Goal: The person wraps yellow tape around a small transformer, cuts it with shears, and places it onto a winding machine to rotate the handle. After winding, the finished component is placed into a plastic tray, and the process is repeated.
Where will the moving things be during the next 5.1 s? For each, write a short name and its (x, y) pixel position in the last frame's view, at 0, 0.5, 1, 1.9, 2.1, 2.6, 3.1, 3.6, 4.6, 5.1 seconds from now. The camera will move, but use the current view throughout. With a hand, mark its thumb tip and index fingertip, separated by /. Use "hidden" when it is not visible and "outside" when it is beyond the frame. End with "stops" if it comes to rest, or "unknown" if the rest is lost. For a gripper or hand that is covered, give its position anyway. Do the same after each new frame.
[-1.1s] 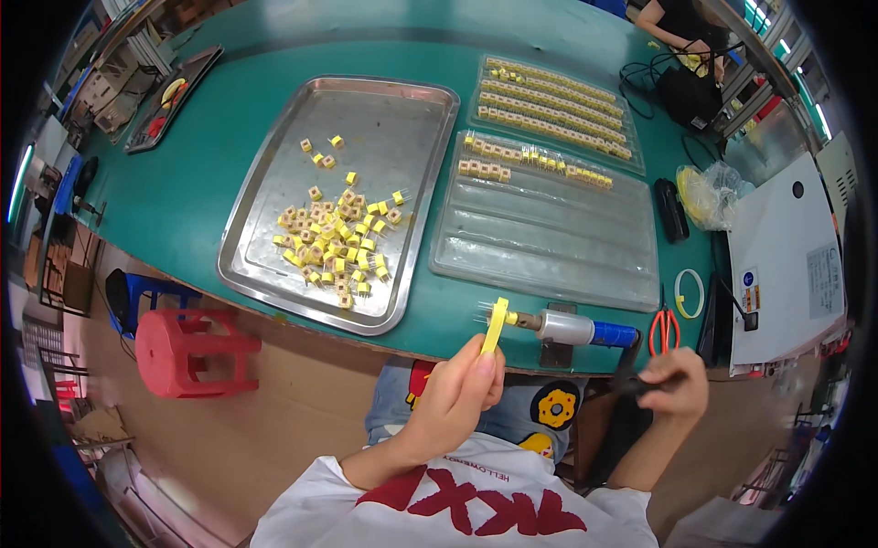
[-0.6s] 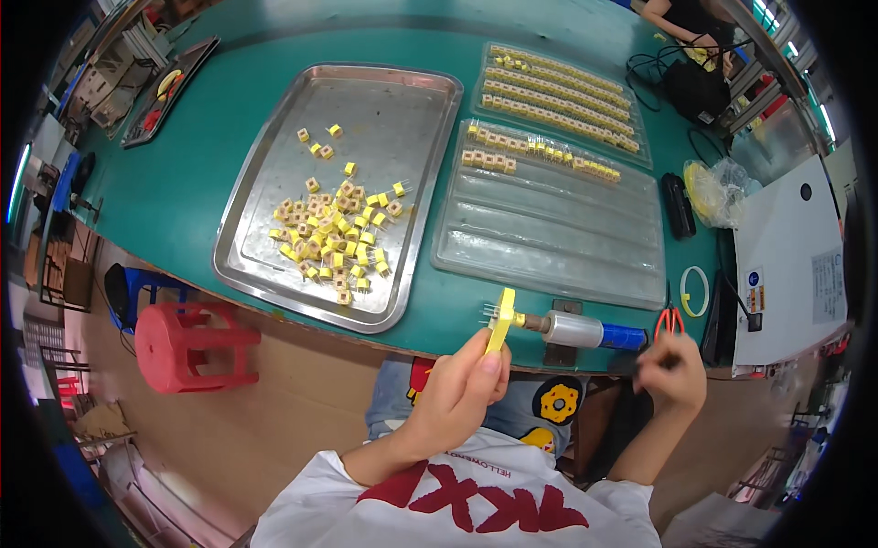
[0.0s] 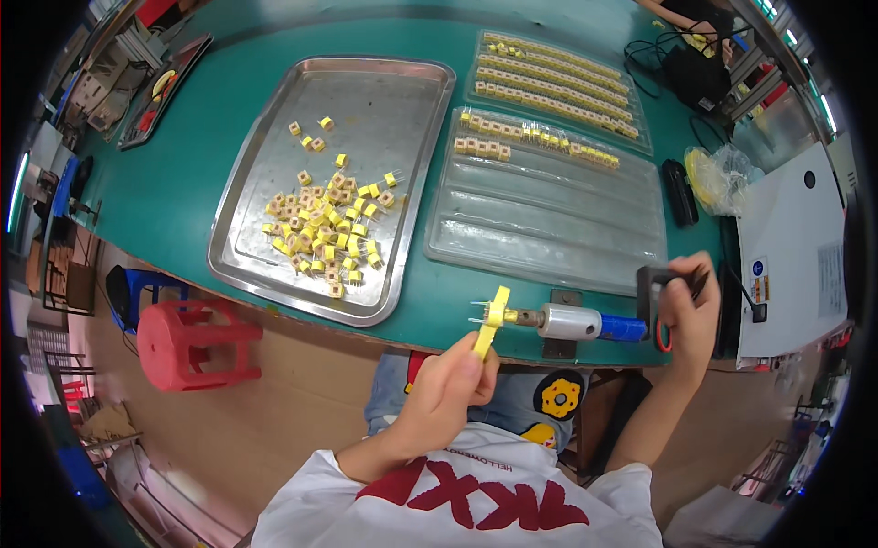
yellow tape roll: (488, 329) (482, 380) (481, 368) (488, 341) (492, 333) (487, 363) (487, 335) (495, 313) (477, 307) (473, 307)
black winding machine crank handle: (650, 285) (653, 329) (632, 356) (648, 284) (662, 326) (676, 321) (656, 330) (657, 375) hidden hidden
small yellow transformer: (494, 314) (495, 303) (504, 298) (497, 306) (501, 302) (496, 310) (491, 304) (496, 309) (502, 316) (502, 316)
left hand: (478, 356)/(485, 379) (467, 426)/(477, 426) (470, 411)/(479, 419) (478, 372)/(485, 395) (484, 362)/(487, 389) (476, 393)/(485, 414) (482, 363)/(486, 389) (485, 339)/(491, 371) (486, 336)/(499, 363) (484, 335)/(486, 367)
right hand: (670, 290)/(677, 280) (632, 357)/(650, 336) (638, 384)/(652, 361) (670, 280)/(669, 270) (643, 318)/(645, 310) (713, 329)/(719, 304) (641, 320)/(648, 316) (693, 400)/(693, 372) (556, 363)/(536, 334) (587, 376)/(568, 344)

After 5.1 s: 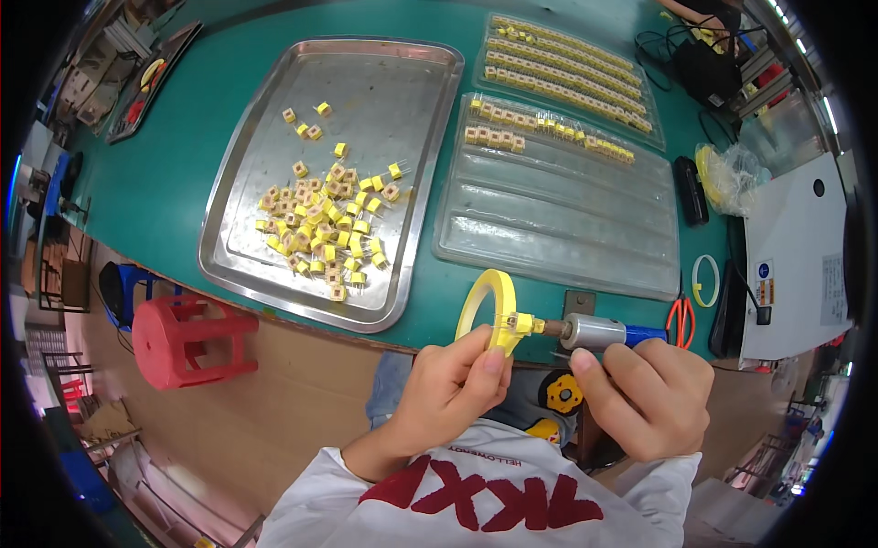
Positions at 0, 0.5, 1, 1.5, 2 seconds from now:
yellow tape roll: (486, 314) (494, 318) (429, 275) (236, 234) (363, 375)
small yellow transformer: (519, 323) (519, 323) (519, 323) (269, 256) hidden
small yellow transformer: (517, 144) (517, 144) (517, 144) (517, 144) (571, 288)
small metal shears: (567, 358) (576, 358) (585, 358) hidden hidden
left hand: (498, 345)/(499, 375) (498, 347)/(506, 374) (475, 338)/(471, 296) (265, 259)/(255, 232) (362, 468)/(390, 410)
right hand: (603, 385)/(588, 357) (564, 367)/(549, 349) (598, 376)/(608, 346) (581, 156)/(577, 142) (608, 302)/(599, 268)

